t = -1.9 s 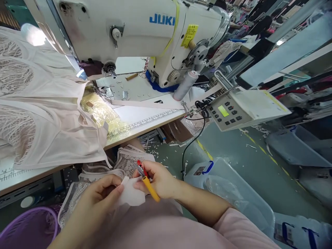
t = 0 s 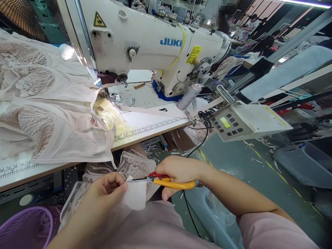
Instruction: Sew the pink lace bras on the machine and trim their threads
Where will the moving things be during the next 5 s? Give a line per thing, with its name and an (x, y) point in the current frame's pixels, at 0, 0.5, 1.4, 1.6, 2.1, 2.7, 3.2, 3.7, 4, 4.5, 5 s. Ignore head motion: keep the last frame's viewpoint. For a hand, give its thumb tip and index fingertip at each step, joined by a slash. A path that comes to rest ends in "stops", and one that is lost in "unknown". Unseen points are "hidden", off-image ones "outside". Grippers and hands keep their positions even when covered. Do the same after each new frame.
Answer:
orange and red scissors: (160, 181) (159, 179) (164, 182) (163, 182) (164, 183) (161, 176) (149, 185) (153, 177) (154, 178) (156, 176) (168, 186)
pink lace bra: (116, 192) (117, 192) (123, 192) (123, 191) (123, 191) (127, 194) (118, 196) (115, 186) (115, 185) (113, 183) (112, 183)
left hand: (129, 184)/(122, 187) (132, 185)/(124, 192) (125, 185)/(119, 191) (125, 185)/(120, 191) (124, 186)/(119, 192) (131, 183)/(121, 191) (129, 188)/(123, 189) (132, 187)/(132, 185) (134, 191)/(135, 186) (145, 187)/(145, 191) (145, 187)/(142, 198)
right hand: (160, 200)/(168, 182) (153, 196)/(169, 179) (162, 192)/(171, 180) (163, 188)/(171, 180) (166, 187)/(176, 182) (145, 198)/(155, 179) (135, 196)/(145, 183) (141, 193)/(144, 183) (141, 193)/(146, 184) (143, 185)/(152, 181) (167, 209)/(174, 185)

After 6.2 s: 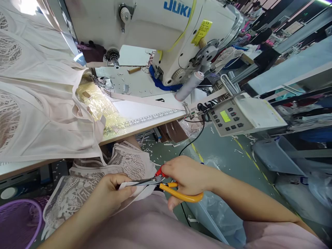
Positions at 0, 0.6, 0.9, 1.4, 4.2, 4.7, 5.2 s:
orange and red scissors: (165, 184) (165, 184) (163, 185) (165, 176) (143, 192) (147, 203) (141, 180)
pink lace bra: (26, 121) (26, 121) (26, 121) (26, 121) (72, 224) (73, 231) (58, 240)
right hand: (164, 211)/(172, 183) (164, 207)/(174, 185) (164, 202)/(171, 185) (158, 205)/(164, 177) (133, 208)/(141, 194) (134, 220)/(139, 209) (138, 215)/(142, 184)

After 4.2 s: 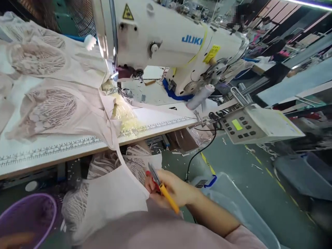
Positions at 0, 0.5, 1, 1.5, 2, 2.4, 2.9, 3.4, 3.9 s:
orange and red scissors: (161, 187) (165, 197) (158, 177) (146, 171) (154, 167) (162, 181) (153, 168) (148, 173) (162, 178)
pink lace bra: (106, 204) (104, 212) (89, 219) (85, 224) (112, 203) (123, 198) (125, 199) (103, 206) (128, 201)
right hand: (153, 200)/(160, 189) (154, 212)/(158, 201) (158, 206)/(158, 181) (146, 195)/(154, 170) (156, 191)/(148, 174) (150, 203)/(151, 181) (145, 186)/(149, 178) (148, 186)/(147, 175) (146, 190)/(155, 180)

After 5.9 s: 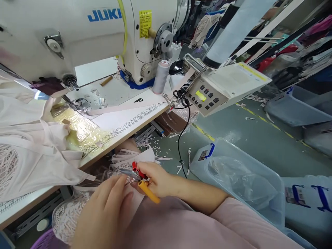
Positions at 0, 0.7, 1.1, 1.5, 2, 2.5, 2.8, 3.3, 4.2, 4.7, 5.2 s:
orange and red scissors: (142, 181) (144, 181) (154, 184) (158, 184) (158, 183) (151, 181) (138, 193) (209, 164) (62, 151) (110, 180) (145, 211)
pink lace bra: (101, 207) (105, 209) (97, 213) (88, 218) (87, 219) (87, 218) (86, 220) outside (80, 236) stops
pink lace bra: (21, 165) (21, 165) (21, 165) (21, 165) (21, 165) (21, 165) (21, 165) (21, 165) (32, 164) (45, 212) (109, 224)
left hand: (125, 199)/(123, 190) (120, 187)/(118, 188) unknown
right hand: (133, 185)/(145, 177) (130, 200)/(139, 187) (153, 219)/(157, 187) (156, 216)/(164, 185) (155, 197)/(164, 184) (136, 205)/(156, 179) (131, 202)/(146, 189) (151, 187)/(160, 185) (66, 165)/(76, 154) (83, 215)/(109, 185) (134, 232)/(140, 216)

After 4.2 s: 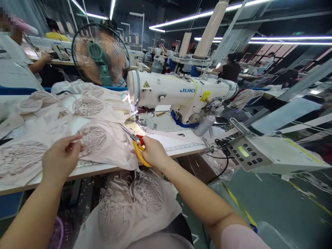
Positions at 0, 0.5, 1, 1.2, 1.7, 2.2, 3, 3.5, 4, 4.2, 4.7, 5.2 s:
orange and red scissors: (137, 144) (175, 174) (183, 221) (186, 220) (169, 186) (165, 188) (178, 200) (192, 200) (181, 201) (180, 204) (176, 208) (183, 217)
pink lace bra: (101, 144) (103, 178) (132, 222) (120, 221) (111, 221) (120, 208) (135, 209) (148, 204) (148, 200) (145, 200) (143, 206) (140, 204)
right hand: (135, 153)/(143, 149) (160, 183)/(166, 179) (171, 232)/(176, 224) (174, 233)/(178, 225) (169, 207)/(175, 189) (163, 215)/(160, 194) (167, 200)/(173, 200) (179, 201)/(183, 200) (171, 201)/(183, 201) (170, 204)/(183, 202) (166, 212)/(180, 205) (179, 243)/(185, 221)

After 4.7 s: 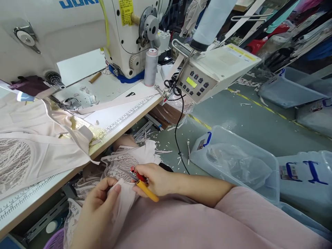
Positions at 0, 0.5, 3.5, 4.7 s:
orange and red scissors: (141, 183) (151, 184) (57, 139) (153, 199)
pink lace bra: (106, 207) (93, 217) (95, 214) (95, 214)
pink lace bra: (23, 158) (23, 158) (26, 159) (109, 213)
right hand: (133, 194)/(144, 179) (151, 213)/(154, 186) (66, 147)/(72, 136) (142, 213)/(148, 202)

